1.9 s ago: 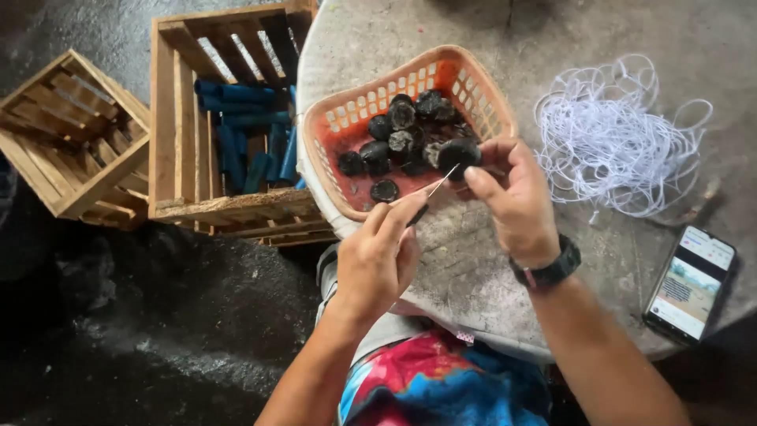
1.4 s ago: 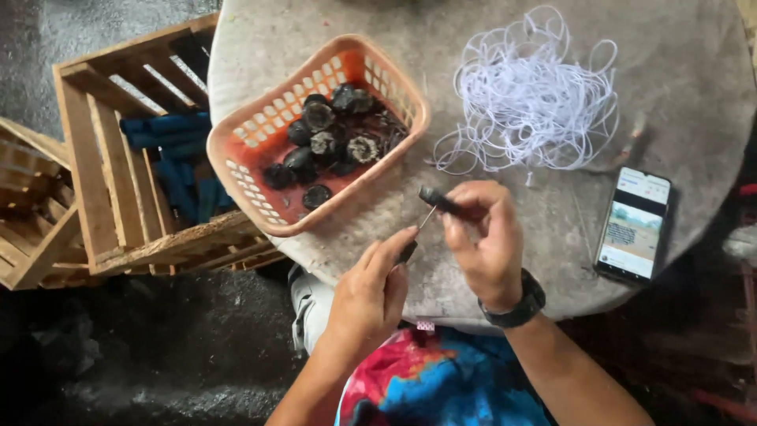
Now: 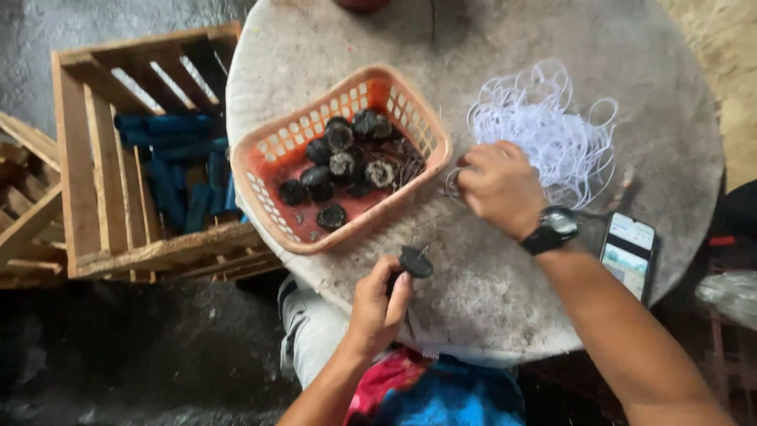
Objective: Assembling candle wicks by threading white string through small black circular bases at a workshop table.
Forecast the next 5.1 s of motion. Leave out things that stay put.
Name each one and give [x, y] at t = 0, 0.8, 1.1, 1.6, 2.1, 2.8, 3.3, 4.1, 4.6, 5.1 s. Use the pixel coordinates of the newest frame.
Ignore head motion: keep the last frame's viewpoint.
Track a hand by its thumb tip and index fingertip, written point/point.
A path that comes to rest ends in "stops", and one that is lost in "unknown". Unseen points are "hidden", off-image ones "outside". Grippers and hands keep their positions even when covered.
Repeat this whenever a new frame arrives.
black-handled hook needle: [399, 278] [455, 198] [468, 194] [412, 138] [298, 142] [415, 238] [407, 273] [409, 268] [443, 274] [353, 225]
black circular base: [415, 262] [472, 166] [480, 157] [415, 98] [280, 97] [431, 211] [428, 248] [437, 253] [465, 265] [492, 246]
white string loop: [454, 183] [515, 176] [517, 200] [500, 176] [409, 98] [499, 192] [481, 217] [527, 248] [497, 265] [531, 262]
left hand: [406, 276]/[416, 271] [496, 200]/[469, 182] [501, 188]/[494, 190] [453, 133]/[457, 150] [336, 113]/[342, 133] [430, 236]/[422, 233] [426, 270]/[418, 263] [424, 268]/[430, 277] [450, 281]/[452, 279] [461, 308]/[473, 302]
right hand: [464, 186]/[469, 184] [523, 173]/[515, 168] [503, 197]/[527, 161] [506, 217]/[488, 215] [516, 242]/[522, 189] [513, 176]/[487, 169] [519, 197]/[501, 185] [637, 244]/[602, 253] [474, 310]/[492, 256] [493, 256]/[497, 243]

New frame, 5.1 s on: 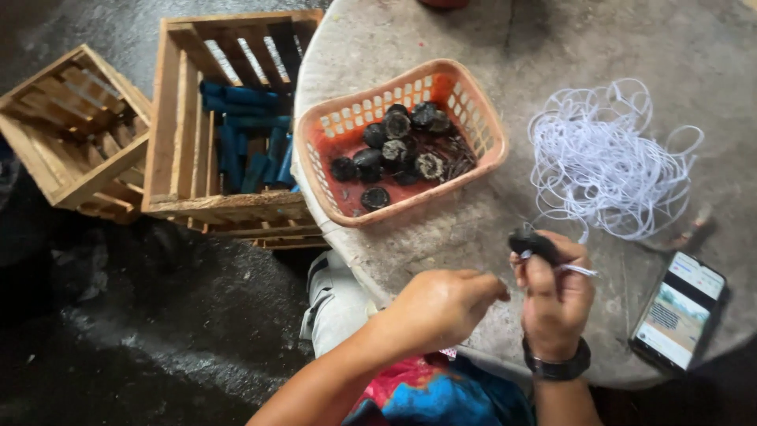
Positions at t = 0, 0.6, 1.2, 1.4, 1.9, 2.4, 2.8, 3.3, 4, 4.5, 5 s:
black-handled hook needle: [398, 203] [333, 155] [471, 219] [480, 227] [490, 235] [484, 218] [471, 218] [478, 229] [474, 233] [463, 224] [466, 223]
black circular base: [533, 246] [525, 249] [518, 239] [522, 240] [523, 238] [516, 240] [509, 246] [509, 249] [510, 246] stops
white string loop: [572, 269] [566, 268] [564, 255] [569, 257] [566, 257] [565, 255] [560, 251] [560, 249] stops
left hand: [490, 300]/[503, 297] [396, 173]/[392, 176] [510, 220]/[523, 203] [515, 226]/[526, 216] [510, 228]/[519, 227] [501, 227]/[493, 223] [499, 223]/[493, 226] [498, 236]/[491, 235] [495, 234]/[484, 236] [493, 228]/[486, 222] [503, 222]/[496, 216]
right hand: [533, 256]/[539, 244] [529, 262]/[535, 257] [520, 249]/[516, 241] [523, 249]/[517, 241] [515, 244]/[513, 234] [517, 243]/[511, 233] [519, 249]/[507, 240] [516, 244]/[503, 232] [506, 263]/[501, 239] [507, 255]/[506, 232] [509, 252]/[507, 231]

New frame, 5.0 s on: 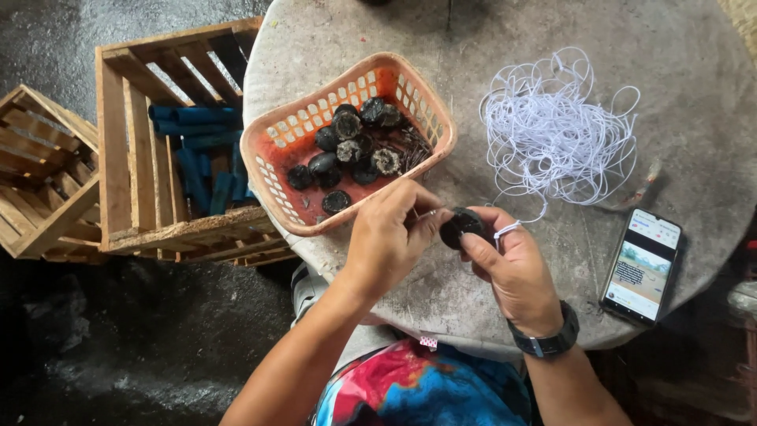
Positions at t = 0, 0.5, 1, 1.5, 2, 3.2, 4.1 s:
black-handled hook needle: [413, 219] [415, 223] [399, 289] [389, 300] [402, 283] [283, 270] [400, 223]
black circular base: [462, 228] [465, 231] [431, 241] [424, 312] [427, 285] [414, 268] [414, 268]
white string loop: [506, 230] [510, 231] [494, 246] [476, 269] [476, 249] [422, 268] [422, 268]
left hand: [448, 212]/[441, 208] [449, 220]/[441, 203] [414, 230]/[424, 234] [422, 312]/[426, 301] [425, 291]/[416, 277] [285, 269]/[298, 260] [389, 230]/[391, 232]
right hand: [465, 239]/[462, 218] [470, 239]/[464, 218] [550, 212]/[522, 188] [506, 225]/[499, 196] [521, 200]/[512, 181] [324, 162]/[318, 162] [434, 209]/[438, 200]

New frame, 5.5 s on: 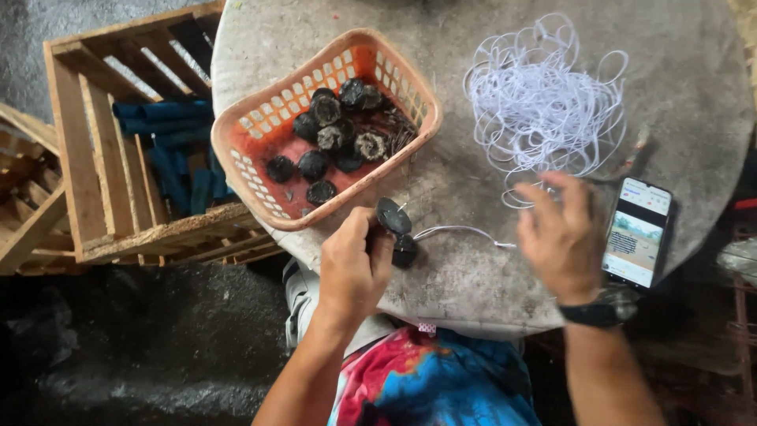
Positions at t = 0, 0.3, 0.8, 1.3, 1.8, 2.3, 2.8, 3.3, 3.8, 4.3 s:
black-handled hook needle: [374, 237] [375, 243] [438, 242] [402, 264] [361, 249] [401, 255] [425, 249] [428, 249] [338, 177] [276, 128]
black circular base: [394, 217] [396, 225] [460, 234] [429, 254] [386, 235] [421, 241] [437, 238] [459, 226] [497, 224] [507, 245]
white string loop: hidden [539, 200] [541, 231] [481, 231] [484, 220] [460, 237] [452, 242] [454, 250] [525, 232] [534, 249]
left hand: [385, 231]/[386, 226] [387, 242]/[389, 225] [444, 242]/[447, 239] [415, 255]/[430, 256] [383, 241]/[387, 241] [414, 254]/[416, 256] [428, 252]/[437, 251] [440, 260]/[445, 262] [334, 162]/[326, 157] [335, 129]/[339, 143]
right hand: [529, 206]/[522, 188] [557, 198]/[543, 190] [547, 221]/[539, 207] [523, 197]/[501, 189] [591, 212]/[585, 219] [456, 269]/[470, 233] [444, 247]/[448, 237] [468, 227]/[477, 220] [509, 235]/[519, 231] [521, 257]/[528, 246]

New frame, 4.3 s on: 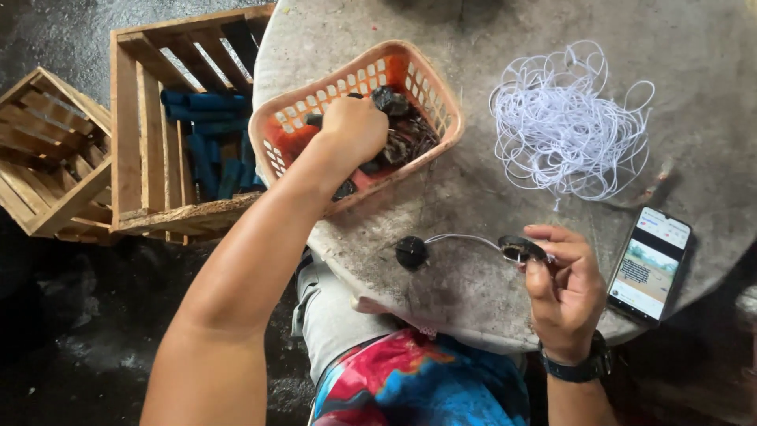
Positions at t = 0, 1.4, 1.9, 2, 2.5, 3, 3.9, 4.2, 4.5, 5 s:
black-handled hook needle: [315, 120] [363, 232] [424, 226] [437, 225] [433, 223] [437, 220] [366, 230] [377, 236] [401, 259] [355, 211]
black circular base: [410, 252] [410, 252] [410, 252] [410, 252] [410, 252] [410, 252] [410, 252] [414, 251] [464, 284] [466, 285]
black circular base: [523, 250] [488, 214] [489, 214] [488, 212] [485, 216] [484, 217] [396, 227] [389, 236] [428, 274] [438, 271]
white string loop: [462, 237] [462, 237] [462, 237] [462, 237] [462, 237] [462, 237] [462, 237] [462, 237] [513, 244] [485, 264]
white string loop: [549, 257] [516, 226] [516, 216] [514, 213] [510, 214] [512, 219] [463, 230] [471, 243] [479, 255] [480, 255]
left hand: [369, 126]/[371, 140] [446, 228]/[439, 230] [461, 227]/[460, 217] [463, 223]/[464, 215] [465, 212]/[465, 215] [460, 221]/[459, 201] [385, 227]/[391, 216] [385, 238]/[382, 226] [410, 264]/[402, 253] [348, 207]/[343, 201]
right hand: [535, 263]/[543, 254] [497, 223]/[506, 217] [503, 218]/[497, 210] [507, 216]/[494, 205] [503, 222]/[491, 203] [501, 225]/[491, 206] [524, 197]/[504, 186] [414, 273]/[415, 237] [474, 308]/[461, 269] [498, 269]/[502, 235]

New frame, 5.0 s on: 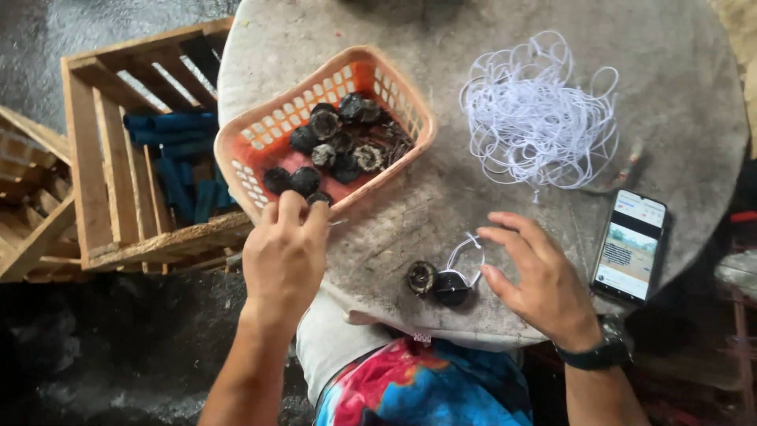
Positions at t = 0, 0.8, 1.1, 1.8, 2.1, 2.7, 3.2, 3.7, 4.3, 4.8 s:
orange plastic basket: [324, 137] [305, 125] [313, 118] stops
black-handled hook needle: [331, 225] [332, 262] [341, 319] [354, 235] [368, 246] [365, 184] [373, 201] [323, 254] [334, 255] [360, 250]
black circular base: hidden hidden hidden hidden hidden [390, 164] [383, 189] [341, 233] [355, 237] [383, 232]
white string loop: hidden hidden hidden hidden hidden hidden hidden hidden [606, 120] [671, 26]
left hand: [324, 221]/[319, 216] [366, 261]/[349, 245] [374, 314]/[361, 298] [348, 242]/[355, 239] [367, 251]/[374, 246] [359, 193]/[359, 193] [377, 206]/[372, 204] [339, 246]/[342, 248] [353, 249]/[350, 251] [378, 246]/[377, 240]
right hand: [481, 268]/[481, 233] [408, 159]/[406, 142] [353, 105]/[345, 95] [372, 118]/[360, 104] [347, 149]/[334, 136] [410, 162]/[401, 157] [392, 205]/[397, 194] [599, 151]/[597, 144] [597, 104]/[598, 109] outside

